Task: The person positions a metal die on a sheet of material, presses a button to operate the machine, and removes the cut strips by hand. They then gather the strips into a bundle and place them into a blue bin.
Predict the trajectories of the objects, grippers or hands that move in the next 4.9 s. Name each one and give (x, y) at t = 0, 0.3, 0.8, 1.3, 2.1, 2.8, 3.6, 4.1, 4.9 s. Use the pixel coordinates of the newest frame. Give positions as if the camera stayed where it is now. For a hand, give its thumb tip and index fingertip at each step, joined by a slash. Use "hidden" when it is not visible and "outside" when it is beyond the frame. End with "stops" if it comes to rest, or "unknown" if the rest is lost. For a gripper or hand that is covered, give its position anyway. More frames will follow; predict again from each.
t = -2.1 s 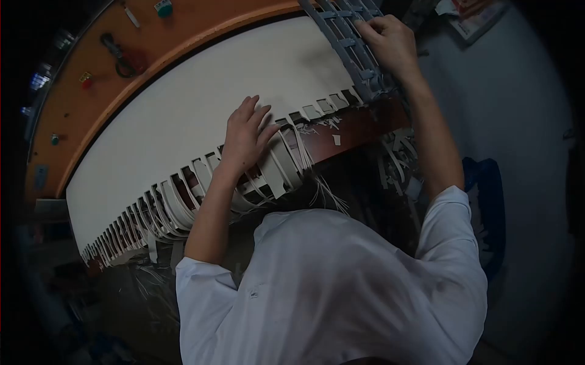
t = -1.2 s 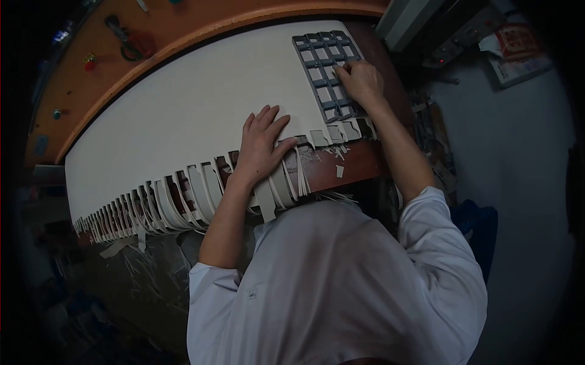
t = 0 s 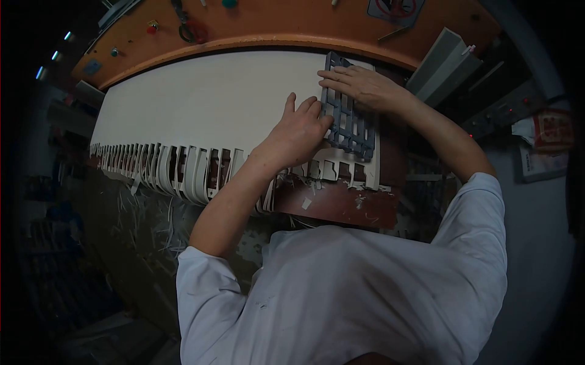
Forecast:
blue-gray metal grid cutting die: (348, 114) (345, 111) (353, 103) (352, 110) (343, 116) (341, 116) (334, 117) (337, 118) (340, 118)
left hand: (320, 145)/(326, 120) (323, 137)/(332, 110) (329, 116)/(304, 89) (323, 101)/(321, 89) (327, 163)/(324, 133) (318, 159)/(319, 134) (312, 163)/(316, 136) (314, 163)/(319, 135) (314, 159)/(318, 134)
right hand: (354, 90)/(323, 80) (353, 89)/(330, 74) (350, 108)/(379, 82) (343, 110)/(372, 116) (371, 134)/(377, 118) (368, 140)/(375, 120) (369, 139)/(377, 121) (370, 140)/(376, 119) (370, 143)/(374, 124)

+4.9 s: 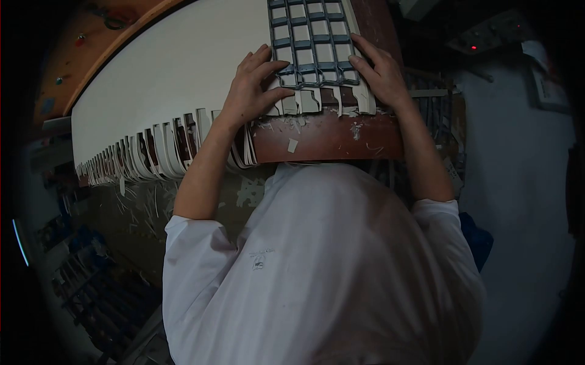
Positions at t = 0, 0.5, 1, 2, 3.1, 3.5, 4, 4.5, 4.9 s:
blue-gray metal grid cutting die: (312, 38) (307, 40) (314, 37) (330, 34) stops
large cream sheet of material: (187, 71) (187, 71) (187, 71) (169, 80) (146, 115) (136, 138) (141, 149) (145, 122) (147, 102)
red-brown sliding cutting board: (324, 139) (324, 139) (324, 139) (310, 143) (302, 168) (291, 183) (281, 200) (301, 181) (294, 184)
left hand: (287, 92)/(283, 63) (287, 94)/(284, 66) (291, 91)/(286, 63) (139, 168)/(132, 166) (140, 174)/(141, 173) (141, 176)/(142, 174) (141, 175)/(141, 172) (145, 171)/(142, 167) (145, 181)/(141, 176)
right hand: (352, 59)/(353, 36) (406, 113)/(401, 100) (278, 189)/(280, 178) (177, 177)/(174, 168) (186, 182)/(186, 173) (180, 185)/(185, 171) (151, 179)/(158, 163) (183, 177)/(189, 157) (187, 186)/(187, 173)

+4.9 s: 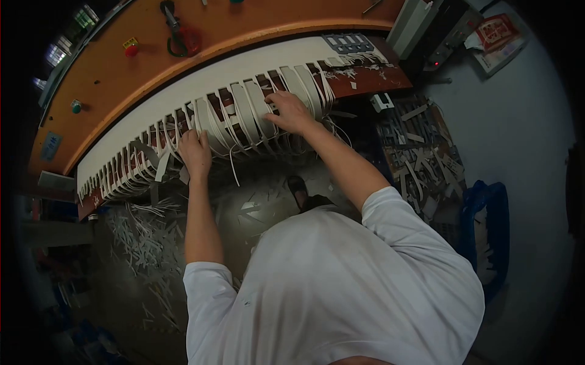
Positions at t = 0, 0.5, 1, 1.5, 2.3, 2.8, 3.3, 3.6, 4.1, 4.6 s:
blue-gray metal grid cutting die: (347, 43) (347, 43) (347, 43) (339, 47) (374, 26) (403, 38) (378, 28) (373, 24) (371, 22) (379, 22)
large cream sheet of material: (210, 84) (223, 53) (271, 31) stops
red-brown sliding cutting board: (366, 82) (361, 71) (364, 90) stops
bundle of cut cream strips: hidden hidden hidden hidden hidden (379, 8) (373, 10) (369, 7) (362, 1) (374, 5)
left hand: (203, 132)/(196, 132) (209, 85)/(204, 77) (297, 21)/(297, 20) (310, 19)/(311, 16) (311, 19)/(310, 14) (341, 7)/(335, 4) outside/(372, 3) (376, 7)/(374, 5) (372, 4)/(369, 6) (378, 5)/(378, 6)
right hand: (266, 116)/(270, 101) (265, 107)/(266, 89) (340, 23)/(339, 22) (312, 26)/(316, 20) outside outside (383, 6)/(374, 6) (382, 6)/(378, 4) (382, 9)/(377, 7) (390, 7)/(385, 6)

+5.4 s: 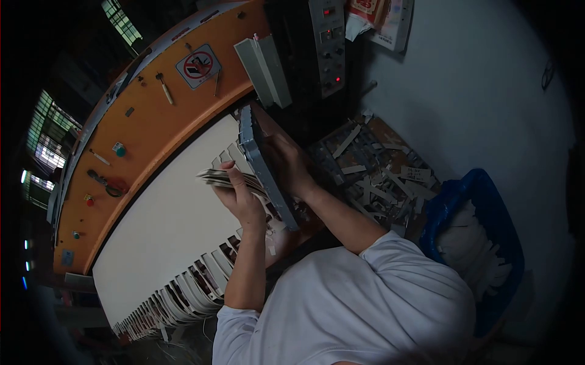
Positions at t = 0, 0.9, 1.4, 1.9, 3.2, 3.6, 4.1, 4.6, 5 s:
blue-gray metal grid cutting die: (263, 166) (265, 163) (261, 168) (262, 163) (267, 160) (256, 177) (263, 180) stops
bundle of cut cream strips: (233, 181) (250, 178) (233, 172) (231, 174) (176, 224) (196, 233) (251, 218) (475, 222) (459, 246)
left hand: (229, 170)/(232, 168) (247, 155)/(251, 149) (245, 165)/(251, 156) (246, 164)/(256, 167) (143, 220)/(155, 207) (154, 229)/(166, 222) (227, 220)/(245, 195) (256, 213)/(255, 196) (208, 238)/(199, 228)
right hand: (266, 145)/(262, 146) (263, 175)/(259, 152) (262, 184)/(255, 164) (259, 179)/(262, 148) (237, 148)/(246, 149) (221, 193)/(230, 179) (259, 257)/(269, 233) (465, 233)/(486, 237) (313, 189)/(316, 169)

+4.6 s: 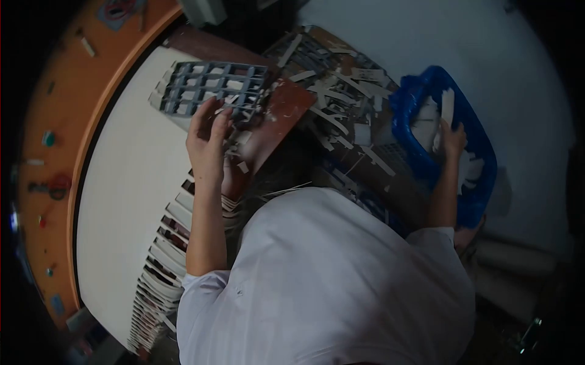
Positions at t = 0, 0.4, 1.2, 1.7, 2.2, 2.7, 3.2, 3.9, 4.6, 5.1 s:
blue-gray metal grid cutting die: (216, 90) (216, 90) (198, 95) (155, 147) (154, 152) (156, 147) stops
bundle of cut cream strips: (447, 111) (442, 136) stops
left hand: (221, 113)/(214, 99) (167, 181)/(153, 174) (176, 209)/(166, 201) (177, 213)/(165, 206) (175, 197)/(153, 184) (178, 196)/(158, 183) stops
right hand: (442, 119)/(461, 124) (282, 76)/(280, 56) (195, 93)/(199, 56) (148, 147)/(154, 110) (165, 135)/(165, 109) (198, 143)/(189, 127) (199, 152)/(183, 131) (199, 151)/(184, 132) (198, 150)/(183, 133) (201, 142)/(190, 123)

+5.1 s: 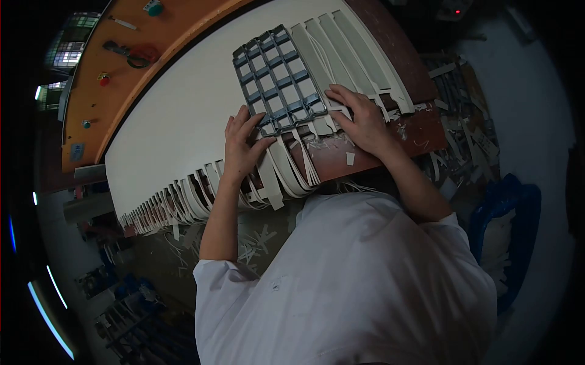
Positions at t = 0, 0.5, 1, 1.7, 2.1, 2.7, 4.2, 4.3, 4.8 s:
large cream sheet of material: (187, 120) (187, 120) (187, 120) (187, 120) (180, 139) (174, 139) (189, 161) (189, 159) (184, 145)
red-brown sliding cutting board: (347, 160) (347, 160) (347, 160) (347, 160) (345, 167) (346, 177) (349, 189) (353, 186) (358, 182)
left hand: (271, 141)/(261, 115) (273, 140)/(260, 114) (272, 139)/(261, 115) (237, 175)/(219, 155) (186, 207)/(176, 201) (189, 210)/(184, 210) (196, 218)/(188, 215) (196, 217)/(187, 213) (195, 217)/(187, 208)
right hand: (333, 112)/(333, 87) (330, 120)/(324, 97) (328, 122)/(321, 98) (254, 205)/(251, 189) (221, 197)/(224, 191) (223, 195)/(228, 192) (227, 206)/(232, 193) (227, 206)/(233, 191) (230, 202)/(237, 189)

